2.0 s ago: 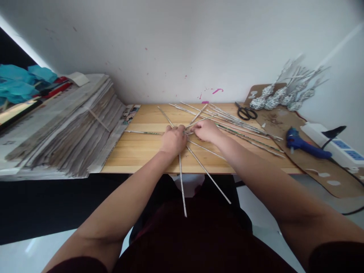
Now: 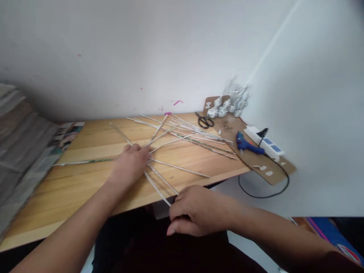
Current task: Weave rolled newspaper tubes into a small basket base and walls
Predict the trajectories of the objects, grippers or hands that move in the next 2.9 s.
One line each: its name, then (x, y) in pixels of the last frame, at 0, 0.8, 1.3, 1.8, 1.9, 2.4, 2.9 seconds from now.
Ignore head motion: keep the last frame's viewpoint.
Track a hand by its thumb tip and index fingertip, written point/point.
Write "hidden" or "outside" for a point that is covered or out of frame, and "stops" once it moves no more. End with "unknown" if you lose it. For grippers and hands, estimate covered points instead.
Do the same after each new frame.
right hand: (170, 243)/(179, 230) (159, 158)/(154, 153) (149, 160)/(152, 153) (148, 162)/(153, 154) (146, 161)/(154, 154) (150, 152)/(160, 151) (177, 124)/(184, 115)

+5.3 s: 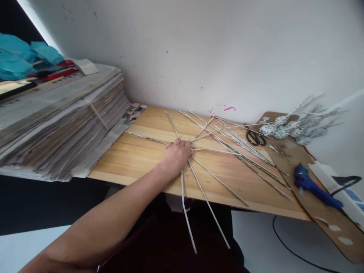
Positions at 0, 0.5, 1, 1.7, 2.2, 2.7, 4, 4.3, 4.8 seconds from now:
woven newspaper basket base with spokes: (185, 150) (185, 150) (185, 150) (186, 151) (188, 151) (193, 151) stops
blue hot glue gun: (311, 186) (311, 186) (311, 186) (311, 186) (311, 186) (311, 186) (278, 151) (219, 142) (214, 143)
left hand: (191, 155)/(188, 148) (188, 153)/(189, 149) (182, 146)/(191, 139) (186, 153)/(191, 147) (192, 154)/(192, 146) (192, 152)/(194, 147) (189, 153)/(190, 150) stops

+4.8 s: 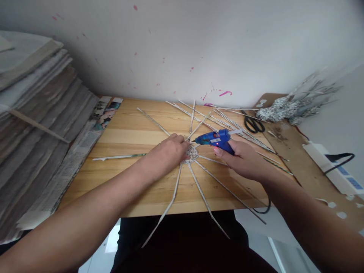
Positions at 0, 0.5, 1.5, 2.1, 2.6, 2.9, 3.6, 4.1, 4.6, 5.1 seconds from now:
blue hot glue gun: (216, 140) (217, 139) (214, 139) (218, 140) (215, 137) (214, 138) (218, 150) (223, 148) (239, 141) (363, 182)
right hand: (214, 149)/(223, 156) (215, 149)/(225, 156) (212, 148)/(222, 155) (217, 149)/(229, 157) (213, 147)/(223, 153) (212, 148)/(222, 155) (216, 158)/(217, 159) (220, 157)/(222, 159) (227, 152)/(229, 158) (339, 188)/(334, 172)

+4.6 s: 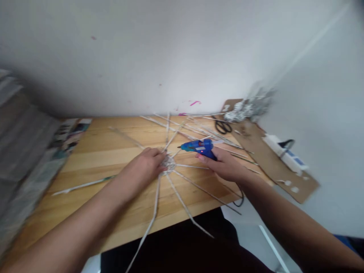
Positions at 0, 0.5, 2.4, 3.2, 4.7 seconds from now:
blue hot glue gun: (200, 147) (284, 162) (268, 156) stops
right hand: (199, 157)/(203, 161) (288, 169)/(284, 156) unknown

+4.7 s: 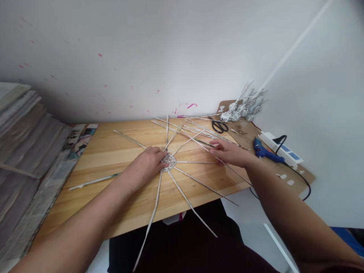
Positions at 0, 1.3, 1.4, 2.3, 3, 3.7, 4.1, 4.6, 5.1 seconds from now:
long rolled newspaper tube: (216, 149) (244, 146) (228, 140) (214, 136) (213, 135) (214, 139) stops
right hand: (208, 151)/(208, 145) (193, 147)/(190, 153) (193, 146)/(191, 153) (181, 145)/(175, 147) (179, 146)/(173, 149) (180, 147)/(172, 150) (180, 147)/(172, 151) stops

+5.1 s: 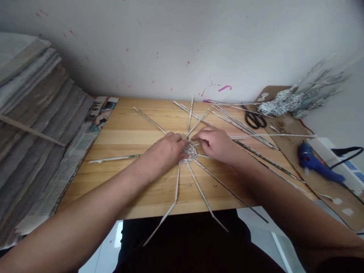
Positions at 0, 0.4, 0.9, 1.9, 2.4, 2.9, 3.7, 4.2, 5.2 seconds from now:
right hand: (202, 140)/(191, 142) (202, 140)/(192, 142) (199, 138)/(194, 139) (196, 138)/(194, 139) (196, 138)/(194, 139) (197, 137)/(194, 138) (196, 136)/(194, 138) (193, 137)/(195, 136) (192, 137)/(192, 138)

